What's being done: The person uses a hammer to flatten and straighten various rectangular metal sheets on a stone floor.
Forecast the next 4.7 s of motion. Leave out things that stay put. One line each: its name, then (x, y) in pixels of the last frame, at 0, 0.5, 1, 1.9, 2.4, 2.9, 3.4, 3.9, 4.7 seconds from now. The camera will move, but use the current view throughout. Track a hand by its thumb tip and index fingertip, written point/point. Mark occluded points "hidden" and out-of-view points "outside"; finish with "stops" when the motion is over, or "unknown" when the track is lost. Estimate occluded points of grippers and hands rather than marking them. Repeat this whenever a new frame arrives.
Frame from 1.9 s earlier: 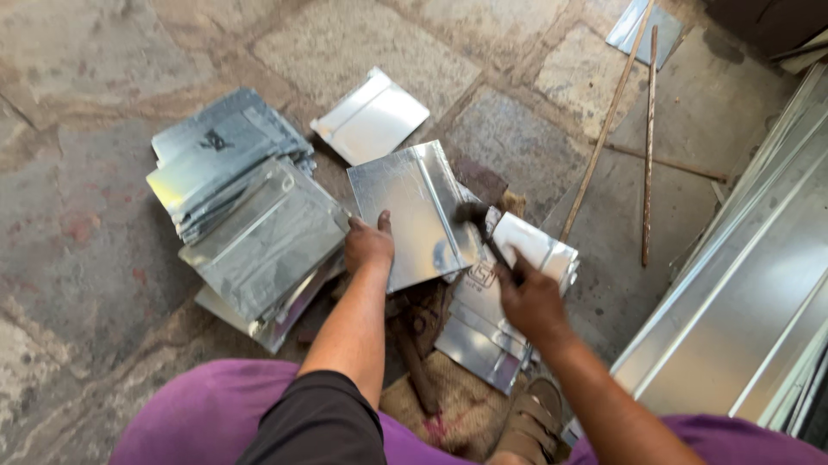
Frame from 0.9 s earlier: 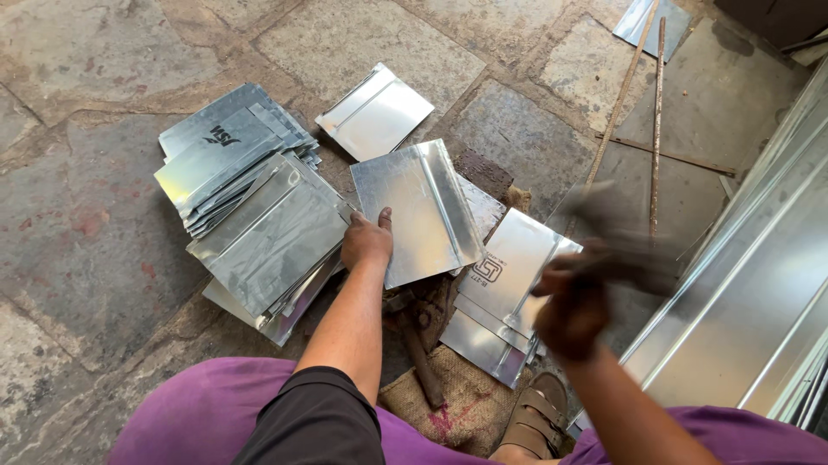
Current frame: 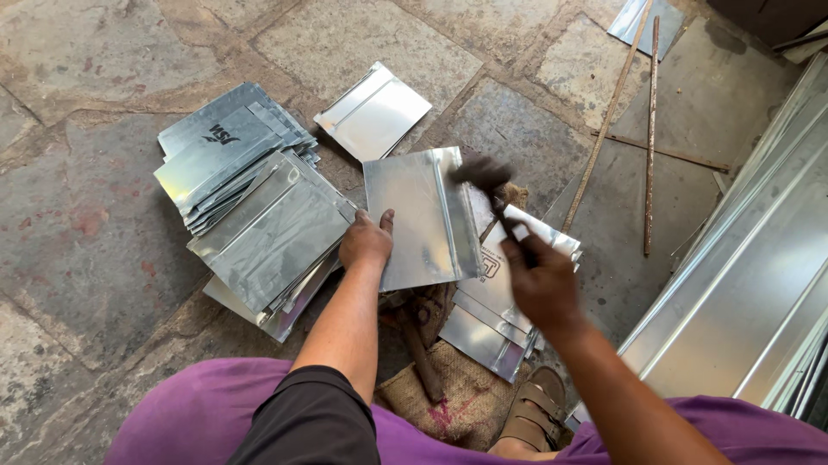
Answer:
ball-peen hammer: (499, 209) (479, 258) (526, 244) (521, 191) (487, 233) (504, 227) (609, 214) (632, 148) (516, 205)
right hand: (509, 249)/(513, 238) (490, 277)/(492, 261) (514, 265)/(517, 240) (526, 233)/(531, 223) (495, 259)/(497, 250) (501, 254)/(502, 243) (551, 235)/(568, 205) (580, 215)/(602, 187) (505, 229)/(508, 210)

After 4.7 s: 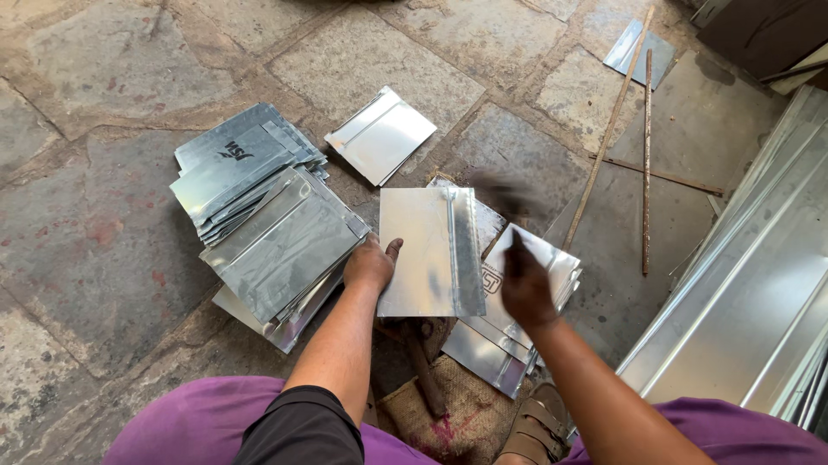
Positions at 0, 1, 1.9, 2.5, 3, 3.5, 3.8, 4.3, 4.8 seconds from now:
ball-peen hammer: (512, 226) (605, 143) (476, 229) (482, 222) (617, 152) (706, 194) (659, 188) (721, 285) (573, 211)
plain ridged metal sheet: (430, 252) (433, 255) (432, 257) (433, 260) (442, 245) (443, 224) (429, 229) (418, 216) (419, 217)
left hand: (401, 241)/(374, 244) (402, 242)/(377, 246) (403, 245)/(375, 245) (403, 246)/(376, 245) (420, 220)/(413, 228) (407, 221)/(419, 205) (377, 233)/(369, 251) (388, 219)/(367, 235) (393, 220)/(368, 235)
right hand: (502, 249)/(505, 231) (561, 215)/(579, 182) (483, 256)/(492, 239) (493, 244)/(500, 228) (576, 185)/(573, 183) (658, 203)/(651, 214) (623, 216)/(628, 213) (623, 268)/(633, 254) (549, 253)/(566, 222)

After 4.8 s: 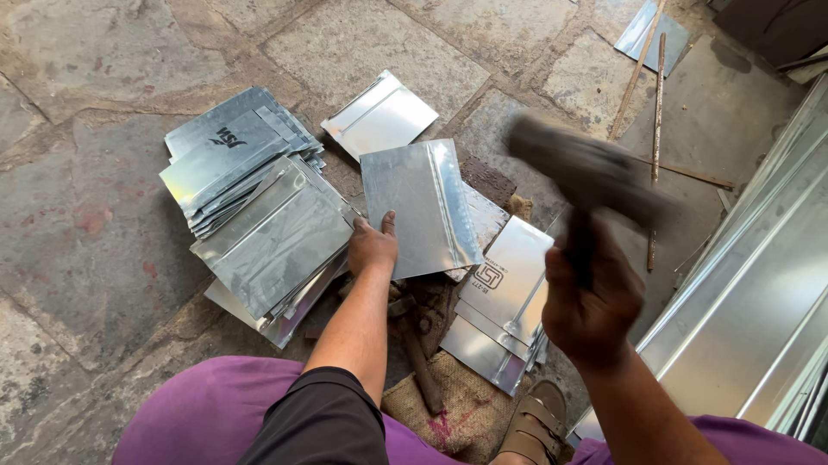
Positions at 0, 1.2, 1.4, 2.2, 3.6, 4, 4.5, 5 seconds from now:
ball-peen hammer: (585, 213) (701, 199) (560, 248) (492, 238) (591, 165) (485, 240) (513, 227) (663, 215)
plain ridged metal sheet: (419, 209) (421, 217) (422, 217) (423, 219) (425, 229) (424, 232) stops
left hand: (392, 213)/(366, 227) (392, 220)/(366, 231) (393, 221)/(366, 231) (391, 222)/(366, 233) (393, 231)/(367, 235) stops
right hand: (557, 257)/(578, 225) (623, 250)/(641, 220) (529, 266)/(530, 259) (499, 269)/(501, 256) (568, 223)/(587, 204) (492, 270)/(495, 251) (505, 252)/(508, 236) (586, 233)/(607, 212)

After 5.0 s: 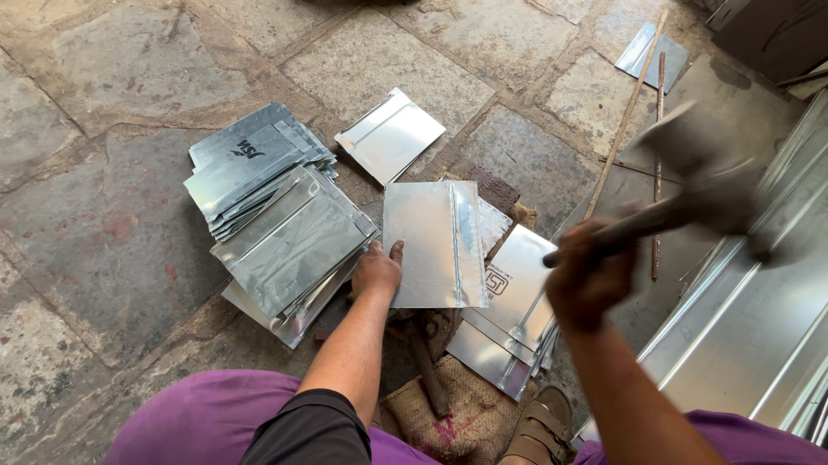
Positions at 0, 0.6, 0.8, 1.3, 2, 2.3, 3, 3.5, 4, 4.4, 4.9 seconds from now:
ball-peen hammer: (660, 217) (651, 190) (481, 234) (588, 208) (535, 196) (512, 173) (500, 166) (500, 208) (521, 233) (530, 237) (544, 236)
plain ridged metal sheet: (435, 244) (436, 247) (435, 248) (437, 253) (436, 252) (435, 257) (437, 261) (425, 262) (411, 234) (398, 214) (406, 195)
left hand: (401, 242)/(375, 246) (402, 245)/(380, 254) (402, 246)/(379, 252) (403, 250)/(380, 257) (402, 251)/(379, 257) (403, 255)/(380, 258) (403, 259)/(377, 262) (392, 263)/(368, 265) (368, 233)/(364, 251) (360, 220)/(359, 237) (374, 198)/(357, 190)
right hand: (586, 236)/(606, 215) (576, 228)/(596, 207) (499, 258)/(501, 236) (544, 228)/(555, 211) (516, 234)/(524, 209) (517, 222)/(531, 191) (505, 218)/(513, 189) (503, 244)/(514, 225) (513, 256)/(512, 256) (522, 262)/(515, 263) (532, 251)/(537, 244)

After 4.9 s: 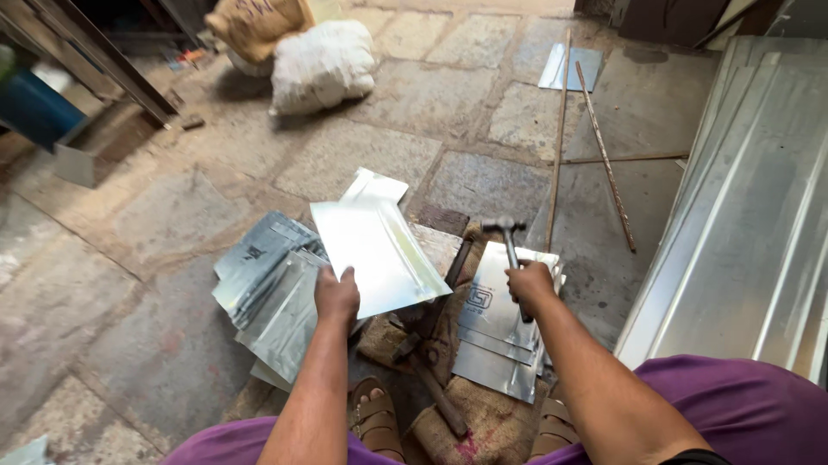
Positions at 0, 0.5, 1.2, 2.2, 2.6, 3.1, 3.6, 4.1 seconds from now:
ball-peen hammer: (512, 254) (566, 169) (444, 271) (492, 206) (438, 220) (455, 248) (443, 290) (435, 292)
plain ridged metal sheet: (378, 254) (416, 295) (404, 295) (415, 305) (413, 305) (409, 309) (298, 302) outside
left hand: (351, 264)/(339, 262) (368, 301)/(372, 284) (381, 300)/(369, 311) (391, 304)/(375, 307) (388, 305)/(373, 308) (381, 308)/(370, 313) (250, 305)/(253, 311) (175, 292)/(184, 292)
right hand: (505, 270)/(511, 263) (554, 204)/(557, 205) (479, 284)/(477, 265) (493, 240)/(502, 220) (474, 258)/(478, 240) (475, 285)/(479, 263) (458, 313)/(464, 300) (451, 317)/(460, 278)

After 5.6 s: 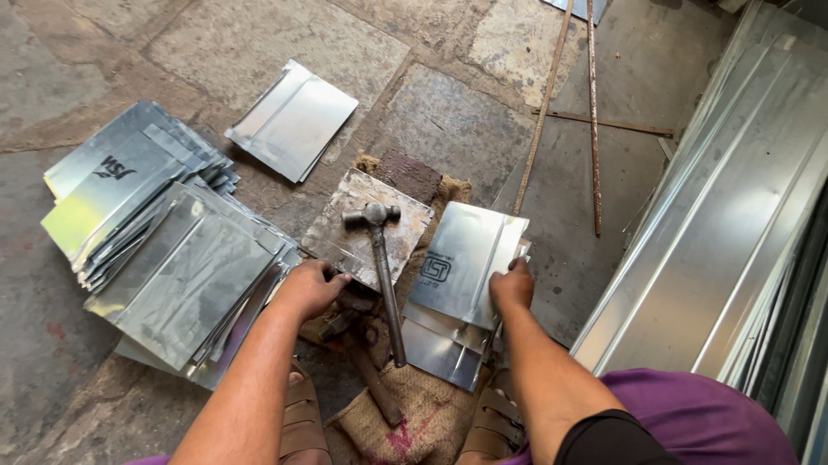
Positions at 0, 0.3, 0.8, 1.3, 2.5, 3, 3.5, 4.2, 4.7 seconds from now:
ball-peen hammer: (382, 262) (382, 262) (382, 262) (382, 262) (408, 254) (405, 270) (630, 298) (499, 266) (697, 285)
metal sheet with ISI logo: (467, 265) (478, 259) (519, 223) (313, 242) (269, 230) (268, 232) (274, 243) (286, 251) (292, 254)
left hand: (348, 278)/(330, 274) (354, 267)/(338, 265) (425, 218)/(415, 222) (292, 228)/(266, 244) (282, 216)/(256, 229) (280, 219)/(253, 231) (287, 225)/(260, 235) (293, 228)/(266, 233) (296, 232)/(268, 236)
right hand: (499, 272)/(513, 265) (512, 247)/(533, 239) (569, 207)/(596, 193) (430, 269)/(450, 260) (446, 301)/(446, 286) (446, 308)/(449, 294) (465, 278)/(467, 264) (459, 300)/(457, 281) (519, 277)/(525, 267)

